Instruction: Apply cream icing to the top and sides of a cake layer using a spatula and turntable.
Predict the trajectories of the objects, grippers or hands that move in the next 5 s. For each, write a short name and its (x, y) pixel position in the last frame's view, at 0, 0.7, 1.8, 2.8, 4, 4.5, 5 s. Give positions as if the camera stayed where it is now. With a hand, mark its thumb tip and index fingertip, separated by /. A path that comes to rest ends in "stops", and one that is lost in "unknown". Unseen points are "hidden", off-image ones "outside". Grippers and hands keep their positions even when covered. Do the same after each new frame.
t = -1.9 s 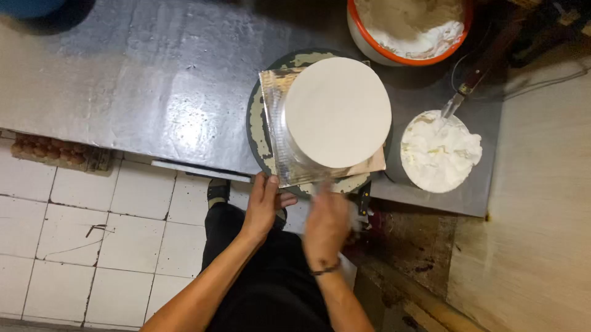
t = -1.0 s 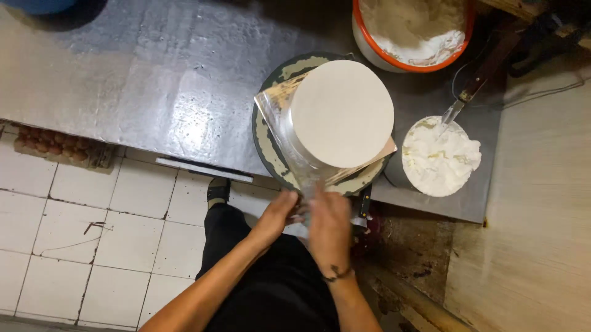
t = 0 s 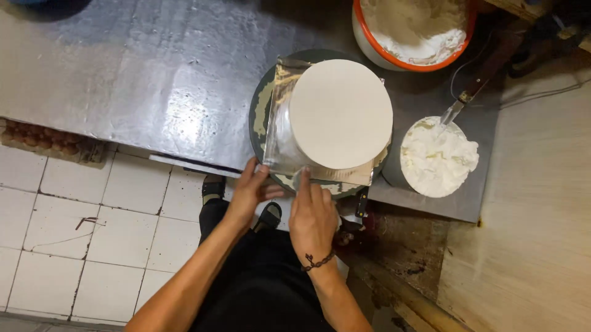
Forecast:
white frosted cake on foil board: (340, 116) (334, 116) (342, 115) (377, 75) hidden (575, 124) outside
worn green cake turntable: (319, 124) (317, 125) (326, 123) (353, 148) stops
grey cloth: (299, 180) hidden (305, 183) (208, 100) stops
left hand: (263, 167)/(261, 155) (253, 143)/(253, 133) (293, 187)/(299, 174) unknown
right hand: (298, 197)/(308, 168) (340, 194)/(349, 174) (303, 197)/(314, 169) unknown

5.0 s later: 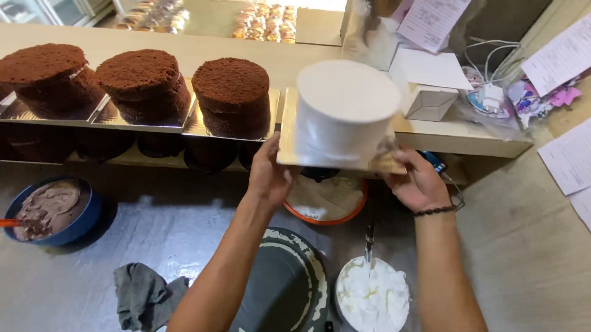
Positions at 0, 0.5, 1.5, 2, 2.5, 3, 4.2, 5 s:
white frosted cake on foil board: (344, 113) (335, 91) (340, 84) (340, 84) hidden hidden hidden hidden
chocolate cake on gold board: (232, 96) (232, 96) (232, 96) (233, 105) (249, 305) (267, 305) stops
spatula with brown wooden handle: (369, 242) (369, 242) (369, 242) (369, 242) (369, 242) (369, 242) outside outside
left hand: (280, 136)/(295, 135) (277, 135)/(279, 128) (279, 143)/(280, 136) (202, 140)/(203, 129) (205, 323)/(214, 307) outside outside outside/(333, 328)
right hand: (402, 156)/(391, 145) (378, 143)/(371, 140) (364, 146)/(355, 146) (284, 145)/(283, 142) outside (337, 293)/(335, 277) outside outside

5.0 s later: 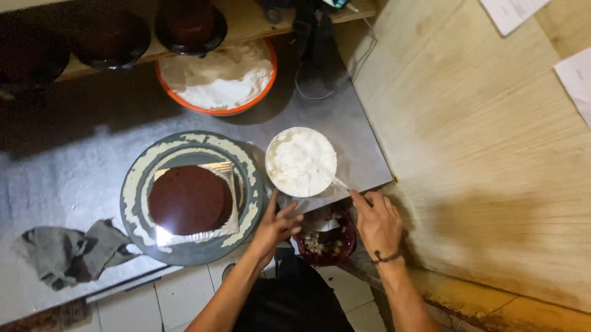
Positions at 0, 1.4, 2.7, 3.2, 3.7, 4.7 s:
spatula with brown wooden handle: (351, 191) (290, 206) (329, 201) (255, 215) (363, 161) (349, 154)
left hand: (289, 224)/(274, 191) (290, 240)/(286, 210) (294, 232)/(282, 203) (287, 247)/(285, 225) (291, 241)/(281, 212) (299, 239)/(297, 213)
right hand: (361, 199)/(357, 189) (303, 227)/(302, 210) (339, 216)/(335, 202) (277, 230)/(267, 217) (377, 172)/(366, 159) (350, 161)/(351, 160)

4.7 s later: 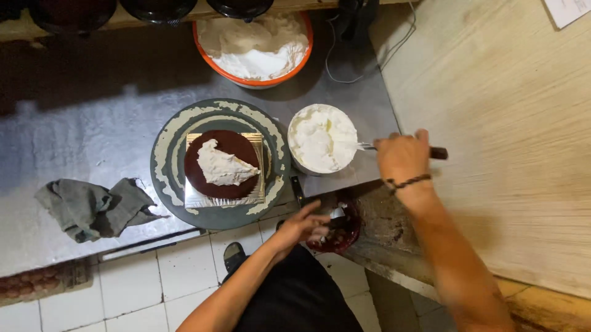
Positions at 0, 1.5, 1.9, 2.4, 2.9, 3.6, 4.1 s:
worn green cake turntable: (220, 164) (235, 164) (239, 168) (241, 166) (238, 170) (236, 167) (233, 165)
chocolate cake on gold board: (222, 165) (222, 165) (230, 163) (209, 167) stops
spatula with brown wooden handle: (380, 148) (393, 154) stops
spatula with black handle: (296, 186) (306, 186) (298, 174) (318, 181) (275, 188) (271, 191) (267, 192)
left hand: (317, 224)/(315, 201) (184, 176)/(157, 156) (194, 136)/(196, 132) (208, 194)/(179, 176) (200, 194)/(169, 179) (208, 204)/(189, 195) (228, 218)/(224, 211)
right hand: (380, 155)/(380, 154) (283, 207)/(288, 199) (281, 193)/(287, 191) (331, 203)/(334, 182) (319, 208)/(294, 191) (315, 205)/(292, 189) (307, 219)/(291, 197)

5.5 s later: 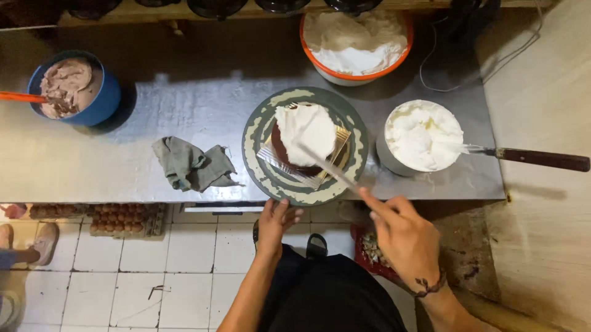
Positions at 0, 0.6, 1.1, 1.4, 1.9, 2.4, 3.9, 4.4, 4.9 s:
spatula with black handle: (344, 180) (357, 178) (347, 173) (352, 183) (353, 177) (349, 183) (351, 188) (356, 182) (362, 184)
left hand: (285, 200)/(284, 193) (278, 198)/(279, 194) (268, 190)/(268, 184) (286, 204)/(285, 198) (282, 202)/(282, 201) (274, 201)/(281, 207) (276, 198)/(281, 200) (283, 202)/(287, 208) (276, 199)/(280, 203)
right hand: (374, 215)/(362, 189) (376, 210)/(371, 184) (381, 208)/(370, 181) (378, 219)/(371, 193) (384, 213)/(377, 188) (387, 209)/(374, 192) (393, 219)/(376, 196) (386, 219)/(378, 193) (384, 226)/(378, 200)

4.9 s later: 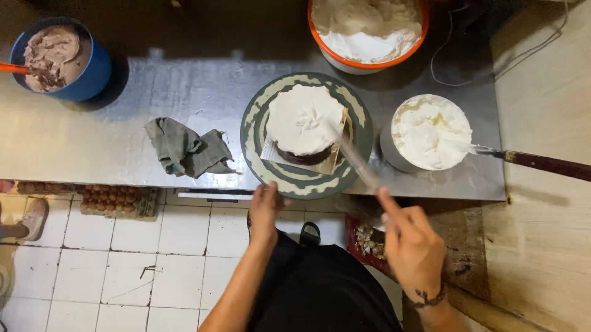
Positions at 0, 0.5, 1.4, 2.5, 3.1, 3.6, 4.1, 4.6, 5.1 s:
worn green cake turntable: (307, 136) (308, 135) (307, 139) (309, 140) (308, 139) (307, 144) (314, 148) stops
spatula with black handle: (364, 172) (366, 167) (350, 170) (343, 175) (336, 177) (440, 192) (501, 230) (470, 216) (480, 198)
left hand: (273, 183)/(276, 187) (290, 191)/(291, 191) (306, 207)/(311, 212) (302, 208)/(304, 216) (305, 215)/(306, 208) (283, 211)/(289, 199) (308, 234)/(316, 222) (306, 238)/(312, 227) (301, 229)/(305, 220)
right hand: (384, 216)/(380, 189) (387, 216)/(385, 188) (371, 219)/(368, 190) (363, 220)/(360, 191) (356, 222)/(354, 191) (428, 231)/(443, 209) (510, 267)/(528, 257) (493, 259)/(494, 235) (494, 209)/(495, 199)

